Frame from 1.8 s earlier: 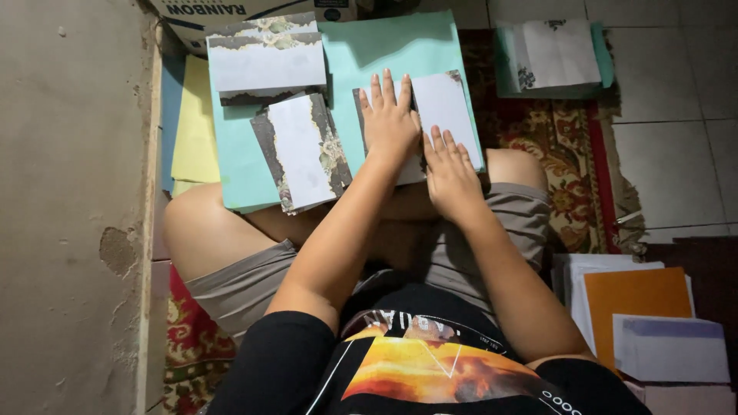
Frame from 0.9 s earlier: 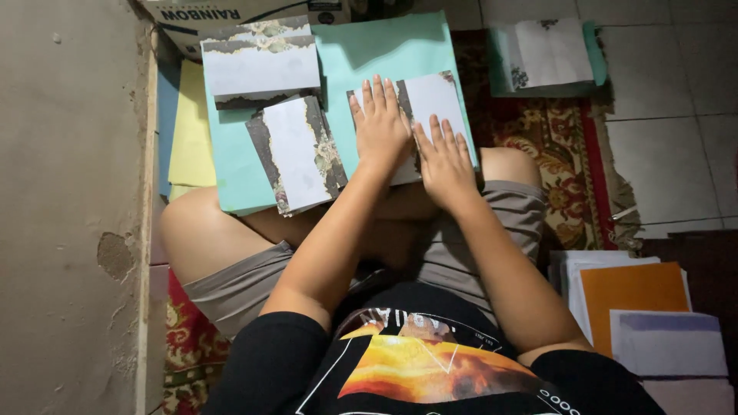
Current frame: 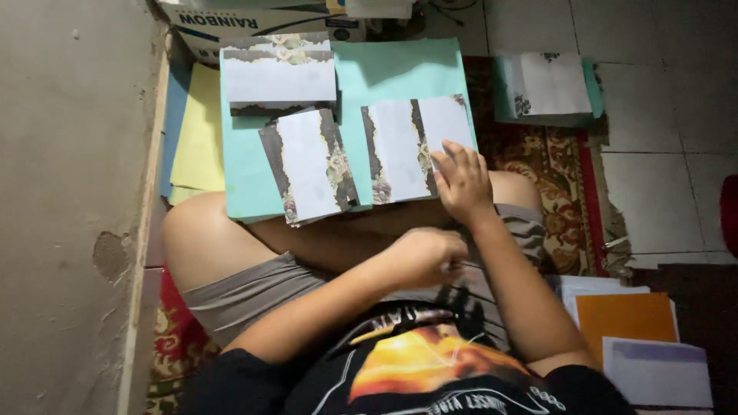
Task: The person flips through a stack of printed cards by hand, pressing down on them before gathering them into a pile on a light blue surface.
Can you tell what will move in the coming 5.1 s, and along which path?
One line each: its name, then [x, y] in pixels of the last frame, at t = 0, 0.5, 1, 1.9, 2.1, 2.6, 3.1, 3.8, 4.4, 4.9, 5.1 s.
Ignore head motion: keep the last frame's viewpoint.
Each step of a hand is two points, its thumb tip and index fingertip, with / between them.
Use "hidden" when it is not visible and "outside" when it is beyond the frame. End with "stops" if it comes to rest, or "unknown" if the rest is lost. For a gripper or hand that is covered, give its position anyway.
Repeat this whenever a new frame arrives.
white card with dark floral border: [398, 151] [396, 152] [399, 142] [311, 170] stops
white card with dark floral border: hidden hidden hidden [418, 149] [419, 150] [423, 146] [416, 146] [404, 149] [393, 154] stops
left hand: [458, 277]/[449, 266] [429, 206]/[437, 176] [413, 200]/[443, 183] [437, 192]/[439, 160] [441, 194]/[437, 157] [443, 177]/[431, 154] [433, 164]/[436, 147] [425, 161]/[400, 123] [422, 153]/[422, 120] [414, 151]/[407, 117] [413, 149]/[403, 114]
right hand: [434, 173]/[431, 152] [443, 171]/[437, 158] [445, 172]/[442, 157] [444, 173]/[441, 158] [456, 170]/[461, 150] [462, 169]/[470, 143] [431, 187]/[435, 155] [433, 180]/[427, 152] [438, 192]/[423, 159] [430, 170]/[423, 136] [437, 188]/[421, 153]

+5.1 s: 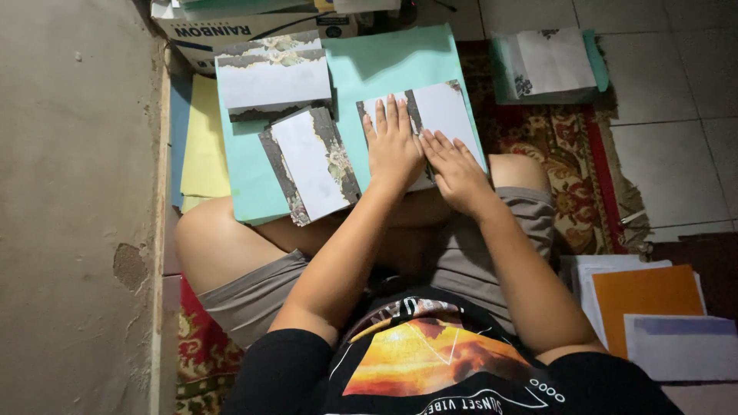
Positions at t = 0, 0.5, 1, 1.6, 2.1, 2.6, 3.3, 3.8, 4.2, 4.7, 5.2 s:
left hand: [413, 136]/[400, 101] [411, 137]/[398, 102] [410, 135]/[395, 101] [411, 134]/[396, 102] [406, 136]/[391, 102] [425, 124]/[416, 92] [413, 138]/[402, 106] [416, 140]/[402, 107] [414, 141]/[402, 108] [413, 141]/[401, 108] [418, 131]/[410, 96]
right hand: [439, 176]/[420, 140] [418, 139]/[404, 103] [422, 137]/[414, 103] [434, 175]/[417, 140] [416, 134]/[404, 101] [434, 161]/[424, 126] [417, 128]/[411, 97] [426, 150]/[419, 119] [424, 136]/[407, 103] [427, 150]/[411, 119] [436, 169]/[426, 134]

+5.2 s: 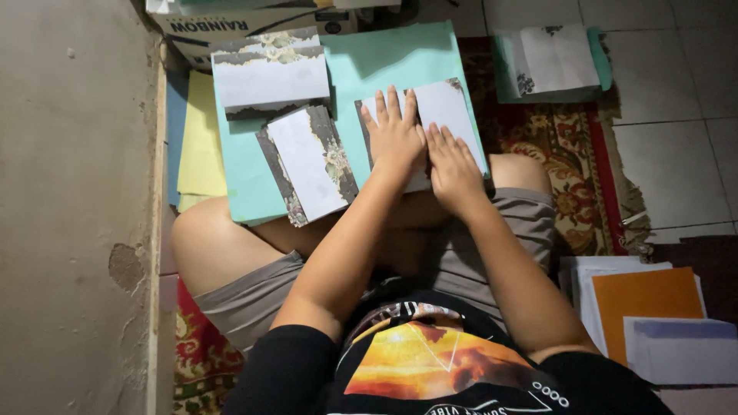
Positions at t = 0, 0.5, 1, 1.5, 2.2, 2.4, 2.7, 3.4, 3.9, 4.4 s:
left hand: [417, 128]/[408, 92] [417, 132]/[411, 101] [416, 138]/[403, 105] [424, 118]/[412, 84] [414, 147]/[403, 115] [413, 146]/[403, 112] [416, 131]/[408, 101] [416, 126]/[403, 98] [413, 124]/[404, 93] [407, 124]/[394, 94]
right hand: [435, 166]/[425, 131] [429, 148]/[422, 114] [422, 122]/[412, 90] [440, 171]/[436, 135] [417, 125]/[408, 96] [416, 123]/[408, 93] [429, 154]/[419, 121] [428, 150]/[421, 121] [420, 129]/[412, 99] [422, 141]/[405, 105]

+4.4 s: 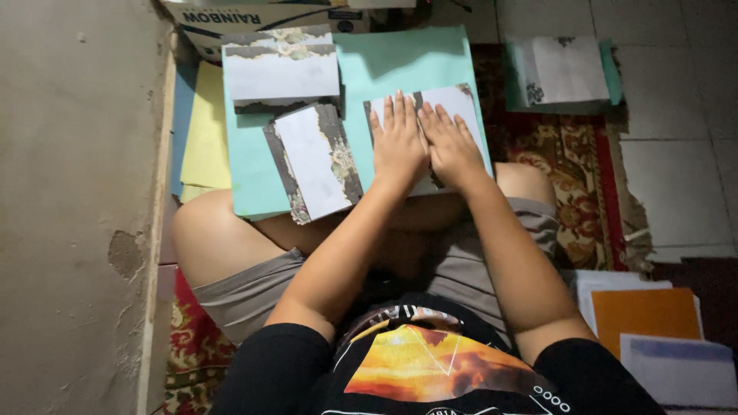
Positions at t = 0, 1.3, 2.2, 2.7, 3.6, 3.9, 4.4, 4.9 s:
white card with dark floral border: [399, 145] [401, 144] [401, 139] [405, 139] [412, 141] [431, 130] [325, 159] [321, 162]
left hand: [420, 130]/[408, 99] [417, 129]/[407, 98] [427, 104]/[418, 74] [443, 159]/[431, 127] [442, 181]/[447, 160] [441, 196]/[459, 171] [397, 197]/[387, 168] [445, 166]/[434, 137]
right hand: [434, 147]/[419, 111] [413, 106]/[408, 78] [441, 170]/[441, 136] [431, 108]/[421, 83] [454, 104]/[448, 79] [462, 109]/[455, 83] [456, 105]/[452, 87] [491, 134]/[491, 119]

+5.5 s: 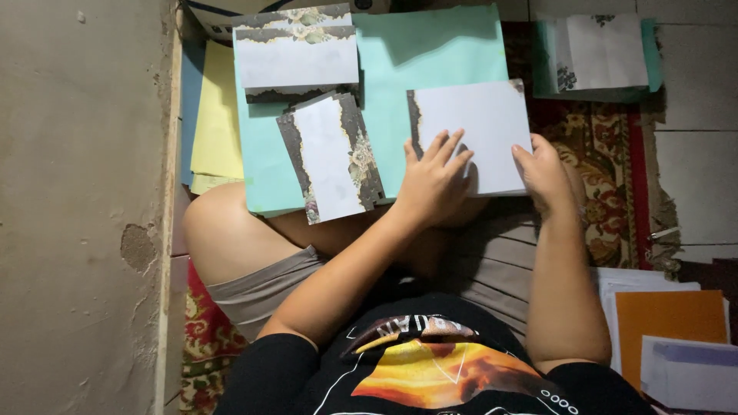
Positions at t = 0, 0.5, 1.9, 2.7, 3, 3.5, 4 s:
white card with dark floral border: hidden hidden hidden [450, 136] [443, 136] [425, 140] [420, 139]
stack of unfolded printed cards: [469, 139] [490, 124] [470, 132] [447, 138] [454, 145] stops
left hand: [465, 182]/[472, 151] [427, 129]/[425, 114] [426, 140]/[411, 134] [466, 166]/[458, 129] [458, 156]/[456, 122] [458, 148]/[450, 127] [441, 152]/[438, 118]
right hand: [513, 148]/[514, 138] [527, 146]/[532, 136] [506, 147]/[513, 129] [489, 147]/[516, 114] [538, 148]/[477, 130] [465, 166]/[456, 150] [458, 147]/[439, 114]

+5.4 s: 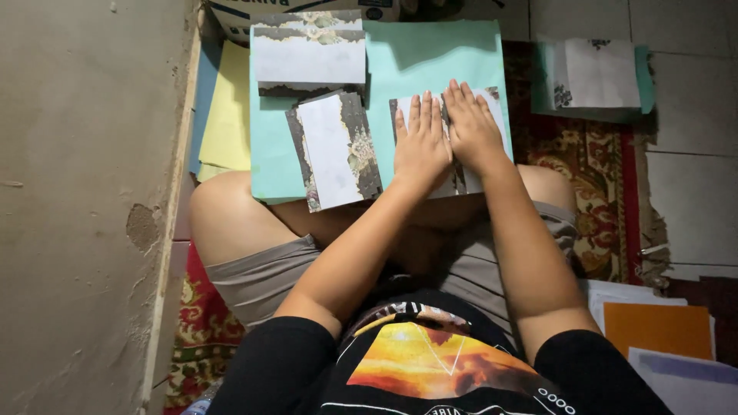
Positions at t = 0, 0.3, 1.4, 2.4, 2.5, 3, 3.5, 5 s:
white card with dark floral border: [424, 148] [426, 145] [422, 144] [425, 144] [427, 140] [430, 144] [436, 142] [340, 153]
left hand: [444, 135]/[437, 102] [443, 136]/[435, 101] [447, 132]/[437, 98] [451, 128]/[436, 95] [454, 124]/[439, 89] [455, 161]/[446, 125] [471, 199]/[478, 158] [462, 178]/[470, 141]
right hand: [454, 123]/[446, 90] [464, 167]/[448, 128] [452, 128]/[445, 90] [468, 177]/[464, 139] [472, 181]/[467, 139] [465, 148]/[458, 111] [488, 171]/[485, 154] [486, 168]/[496, 151]

